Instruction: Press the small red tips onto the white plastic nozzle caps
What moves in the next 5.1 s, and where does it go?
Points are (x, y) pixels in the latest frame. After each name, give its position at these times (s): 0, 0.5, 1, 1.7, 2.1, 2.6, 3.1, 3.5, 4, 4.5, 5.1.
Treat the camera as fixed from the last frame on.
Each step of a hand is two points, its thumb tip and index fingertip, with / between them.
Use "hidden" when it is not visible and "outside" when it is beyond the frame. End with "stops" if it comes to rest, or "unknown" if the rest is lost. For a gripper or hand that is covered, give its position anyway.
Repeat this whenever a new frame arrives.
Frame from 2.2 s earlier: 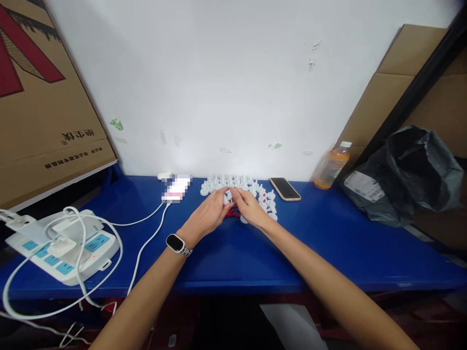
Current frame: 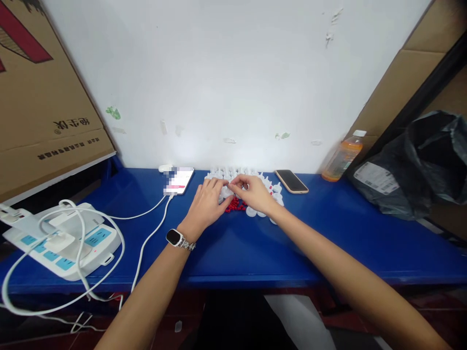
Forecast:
white plastic nozzle cap: (226, 192) (230, 195) (232, 195) (234, 192) (233, 190) (230, 188) (206, 183) (209, 195) hidden hidden hidden
white plastic nozzle cap: hidden hidden hidden hidden hidden hidden hidden hidden (214, 181) (226, 191) (231, 195)
left hand: (231, 195)/(229, 186) (235, 199)/(233, 195) (236, 199)/(234, 195) (238, 196)/(237, 197) (236, 191)/(234, 190) (225, 182)/(231, 189) (207, 182)/(207, 183) (209, 190)/(210, 191) (211, 188)/(209, 186) (230, 194)/(229, 188) (237, 200)/(234, 196)
right hand: (230, 184)/(231, 187) (245, 209)/(247, 207) (242, 190)/(244, 195) (236, 181)/(243, 192) (238, 180)/(243, 194) (233, 181)/(237, 194) (224, 175)/(225, 178) (216, 185)/(218, 186) (215, 175)/(217, 176) (236, 192)/(237, 191) (246, 203)/(249, 203)

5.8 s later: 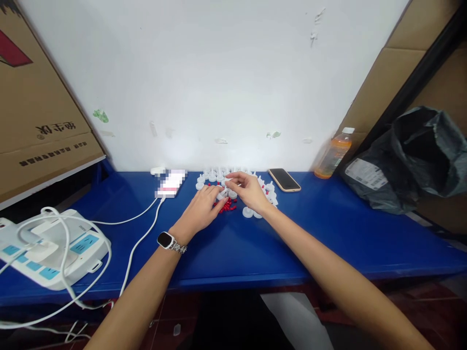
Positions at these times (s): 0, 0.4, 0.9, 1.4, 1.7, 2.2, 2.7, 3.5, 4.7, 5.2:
white plastic nozzle cap: (222, 194) (223, 194) (225, 195) (227, 196) (228, 197) (227, 194) (206, 191) hidden hidden hidden
white plastic nozzle cap: hidden hidden hidden hidden hidden hidden hidden (200, 181) (222, 197) (223, 196)
left hand: (227, 199)/(226, 193) (229, 199)/(227, 192) (230, 199)/(228, 196) (232, 200)/(229, 201) (233, 201)/(229, 203) (231, 199)/(230, 193) (209, 190)/(208, 188) (191, 192)/(193, 195) (225, 202)/(219, 204) (227, 201)/(222, 201)
right hand: (227, 181)/(226, 179) (229, 183)/(232, 185) (230, 181)/(237, 188) (229, 181)/(239, 195) (228, 181)/(239, 196) (229, 183)/(236, 196) (226, 172)/(225, 174) (197, 183)/(202, 182) (239, 200)/(239, 203) (228, 180)/(230, 177)

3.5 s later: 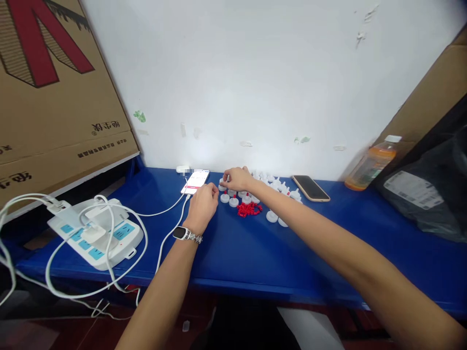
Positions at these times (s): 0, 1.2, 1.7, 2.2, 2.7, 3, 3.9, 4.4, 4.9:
white plastic nozzle cap: (223, 182) (248, 200) (249, 199) (251, 199) (256, 197) (257, 199) (228, 192) hidden hidden
left hand: (216, 192)/(218, 195) (251, 205)/(244, 207) (254, 204)/(247, 204) (257, 204)/(253, 202) (259, 204)/(252, 206) (262, 205)/(254, 205) (234, 190)/(229, 187) (224, 192)/(225, 193) (218, 191)/(219, 194)
right hand: (221, 183)/(225, 182) (263, 204)/(263, 207) (258, 184)/(259, 180) (262, 187)/(263, 190) (262, 188)/(267, 198) (266, 185)/(270, 201) (248, 171)/(250, 178) (233, 182)/(233, 183) (222, 176)/(225, 177)

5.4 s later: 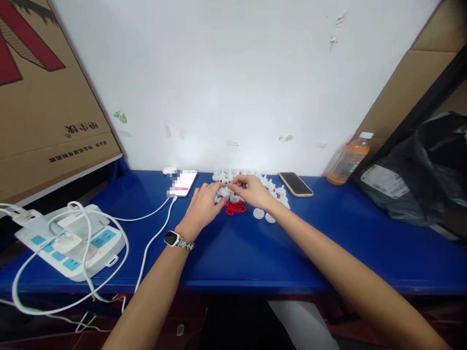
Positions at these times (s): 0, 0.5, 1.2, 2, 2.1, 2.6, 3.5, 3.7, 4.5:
white plastic nozzle cap: (224, 192) (234, 199) (240, 199) (242, 194) (242, 193) (239, 188) (209, 190) (210, 197) hidden
left hand: (227, 197)/(227, 187) (236, 205)/(236, 199) (242, 205)/(243, 199) (241, 198)/(244, 187) (241, 198)/(244, 186) (238, 190)/(241, 179) (212, 194)/(211, 193) (211, 195)/(211, 196) (222, 188)/(218, 177)
right hand: (229, 184)/(230, 189) (245, 200)/(248, 205) (246, 185)/(247, 188) (247, 183)/(252, 196) (248, 182)/(251, 197) (242, 186)/(242, 200) (214, 182)/(214, 182) (214, 184)/(216, 184) (223, 173)/(226, 177)

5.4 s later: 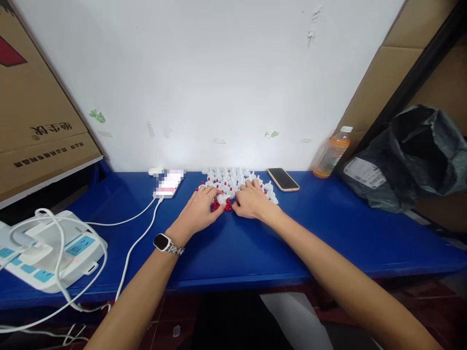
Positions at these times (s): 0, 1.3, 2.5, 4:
white plastic nozzle cap: (222, 198) (226, 191) (251, 201) hidden
left hand: (224, 203)/(223, 199) (227, 198)/(226, 194) (232, 201)/(232, 203) (226, 201)/(224, 193)
right hand: (235, 202)/(240, 203) (232, 186)/(234, 197) (250, 196)/(251, 198) (229, 209)/(232, 206)

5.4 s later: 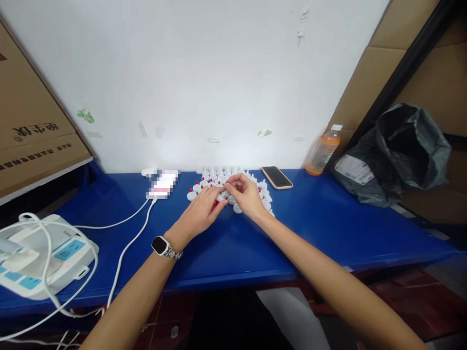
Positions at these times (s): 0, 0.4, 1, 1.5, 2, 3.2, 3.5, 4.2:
white plastic nozzle cap: (223, 195) (222, 195) (223, 193) (241, 188) (244, 199) hidden hidden hidden
left hand: (227, 202)/(228, 192) (226, 200)/(224, 195) (226, 199)/(226, 190) (224, 193)/(219, 174) (226, 197)/(226, 187) (220, 199)/(217, 192) (217, 199)/(213, 191) (225, 200)/(224, 196)
right hand: (224, 183)/(228, 184) (223, 183)/(229, 188) (226, 183)/(233, 196) (237, 179)/(238, 182) (238, 182)/(238, 183) (222, 183)/(223, 186) (223, 202)/(227, 202) (224, 182)/(224, 184)

